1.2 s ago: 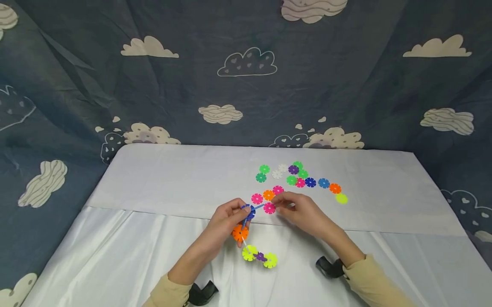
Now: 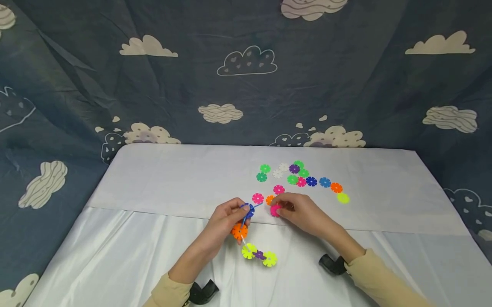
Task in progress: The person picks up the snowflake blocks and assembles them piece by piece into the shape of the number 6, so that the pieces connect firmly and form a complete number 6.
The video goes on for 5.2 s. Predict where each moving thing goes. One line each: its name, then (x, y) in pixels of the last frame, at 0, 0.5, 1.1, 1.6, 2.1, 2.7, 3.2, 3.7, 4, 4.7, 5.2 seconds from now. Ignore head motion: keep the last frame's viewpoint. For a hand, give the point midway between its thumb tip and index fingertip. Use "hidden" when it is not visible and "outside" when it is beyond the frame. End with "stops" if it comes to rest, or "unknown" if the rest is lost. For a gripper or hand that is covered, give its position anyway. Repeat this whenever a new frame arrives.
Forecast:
multicolored snowflake block chain: (243, 239) (244, 239) (247, 245) (246, 245) (246, 247) (251, 247) (244, 250) stops
pink snowflake block: (275, 210) (286, 208) (284, 217) (281, 216) (277, 219) (275, 215) (264, 217) (252, 208) stops
orange snowflake block: (270, 200) (270, 200) (270, 200) (270, 200) (270, 200) (270, 200) (270, 200) (270, 200) (272, 201) (278, 204) (287, 217)
left hand: (256, 211) (259, 212) (266, 221) (266, 221) (266, 223) (270, 217) (270, 219) (258, 210) stops
right hand: (280, 210) (292, 208) (290, 213) (287, 213) (283, 217) (283, 213) (278, 218) (285, 204) (279, 200) (282, 203) (291, 216)

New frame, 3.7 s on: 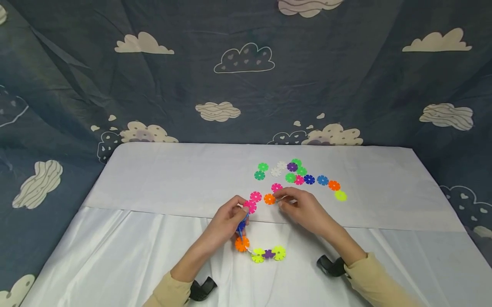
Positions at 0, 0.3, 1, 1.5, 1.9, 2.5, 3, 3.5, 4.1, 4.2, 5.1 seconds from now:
multicolored snowflake block chain: (243, 244) (241, 245) (242, 245) (245, 247) (248, 246) (256, 251) (258, 256) (261, 258) (260, 261) (261, 263) (256, 254)
pink snowflake block: (250, 206) (249, 207) (247, 207) (248, 208) (249, 207) (258, 213) (260, 217) (261, 220) (260, 223) (261, 224) (251, 216)
orange snowflake block: (270, 199) (270, 200) (276, 202) (283, 215) (283, 215) (273, 212) (271, 214) (271, 217) (270, 220) (270, 222) (259, 211)
left hand: (256, 209) (256, 209) (253, 210) (256, 209) (256, 209) (265, 214) (268, 218) (267, 221) (268, 223) (268, 224) (260, 217)
right hand: (283, 202) (277, 199) (280, 201) (289, 215) (288, 213) (281, 212) (279, 214) (279, 217) (279, 222) (279, 222) (286, 208)

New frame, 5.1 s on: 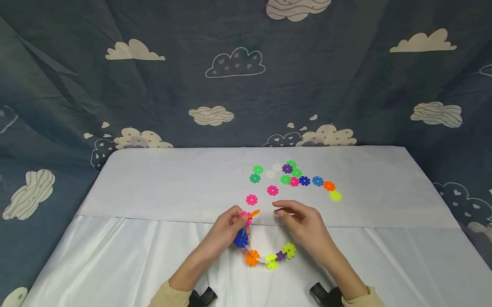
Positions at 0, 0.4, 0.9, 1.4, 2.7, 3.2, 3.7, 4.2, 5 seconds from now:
pink snowflake block: (272, 190) (272, 190) (272, 190) (272, 191) (274, 194) (274, 194) (276, 196) (281, 201) (277, 210)
right hand: (281, 209) (285, 196) (279, 186) (277, 189) (278, 195) (279, 196) (282, 197) (286, 200) (285, 207)

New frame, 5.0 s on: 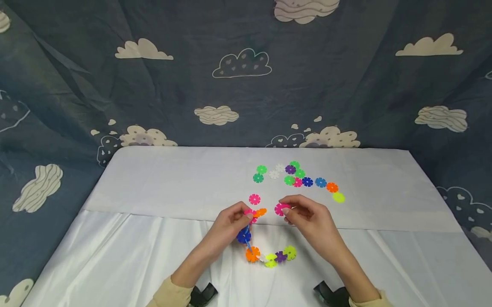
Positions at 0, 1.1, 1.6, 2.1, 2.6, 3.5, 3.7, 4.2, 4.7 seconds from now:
pink snowflake block: (251, 216) (251, 216) (251, 218) (249, 230) (244, 230) stops
orange snowflake block: (260, 212) (261, 214) (260, 214) (255, 225) (250, 221) (245, 222) stops
pink snowflake block: (281, 209) (271, 211) (269, 210) (261, 216) (255, 213) stops
pink snowflake block: (254, 199) (254, 199) (254, 199) (254, 199) (254, 199) (254, 199) (255, 199) (260, 200) (282, 198)
right hand: (289, 207) (278, 210) (276, 208) (269, 214) (274, 208) (261, 196) (260, 198) (266, 199) (289, 196)

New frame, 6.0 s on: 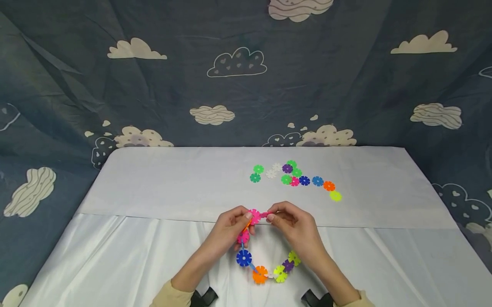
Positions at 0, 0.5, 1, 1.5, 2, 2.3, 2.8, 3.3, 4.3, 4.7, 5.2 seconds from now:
multicolored snowflake block chain: (251, 266) (253, 268) (250, 256) (236, 250) (237, 250) (237, 251) (236, 252) (237, 252) (238, 252) stops
pink snowflake block: (244, 236) (245, 240) (242, 237) (229, 229) (228, 230) (229, 232) (228, 232) (229, 231) (231, 232) (232, 232) (236, 234)
orange snowflake block: (248, 227) (248, 229) (245, 227) (232, 221) (232, 221) (232, 222) (232, 223) (232, 223) (235, 223) (236, 224) (239, 228)
pink snowflake block: (254, 217) (254, 220) (248, 215) (236, 210) (236, 210) (237, 212) (237, 212) (237, 212) (239, 212) (241, 212) (244, 216)
pink snowflake block: (264, 215) (263, 218) (257, 211) (245, 206) (245, 206) (246, 208) (246, 208) (247, 207) (249, 208) (251, 208) (254, 213)
teal snowflake block: (255, 177) (255, 177) (255, 177) (255, 177) (255, 177) (255, 177) (256, 180) (259, 182) (279, 209) (273, 211) (266, 211)
left hand: (261, 218) (262, 220) (258, 216) (246, 210) (246, 211) (246, 212) (246, 213) (246, 212) (248, 213) (250, 213) (254, 218)
right hand: (275, 214) (272, 219) (275, 211) (287, 195) (273, 178) (264, 174) (262, 179) (266, 181) (287, 208) (281, 207) (273, 208)

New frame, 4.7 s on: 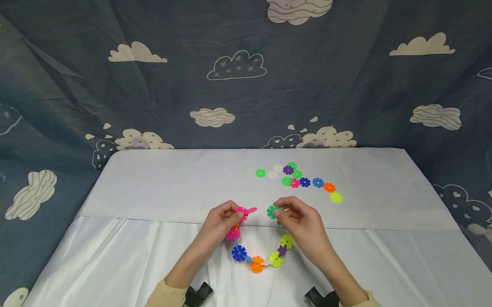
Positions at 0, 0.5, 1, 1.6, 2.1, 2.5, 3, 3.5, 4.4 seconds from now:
multicolored snowflake block chain: (240, 254) (242, 255) (242, 256) (244, 257) (249, 263) (249, 266) (247, 259) (248, 255) (252, 257)
pink snowflake block: (233, 234) (236, 236) (236, 238) (237, 239) (238, 246) (235, 250) (233, 245) (232, 243) (235, 246)
orange snowflake block: (237, 226) (239, 229) (240, 231) (241, 232) (241, 237) (236, 240) (232, 233) stops
pink snowflake block: (241, 214) (244, 217) (244, 219) (244, 219) (247, 230) (241, 231) (231, 224) (229, 223) (231, 227)
pink snowflake block: (251, 210) (254, 215) (254, 217) (254, 219) (253, 222) (245, 222) (236, 215) (232, 214) (235, 218)
teal snowflake block: (274, 212) (266, 213) (265, 215) (264, 215) (260, 215) (251, 214) (241, 206) (236, 204) (239, 208)
left hand: (251, 215) (254, 219) (254, 221) (255, 221) (260, 217) (256, 216) (246, 209) (243, 207) (245, 210)
right hand: (281, 208) (274, 210) (273, 213) (271, 212) (268, 212) (270, 212) (306, 199) (341, 189) (341, 197)

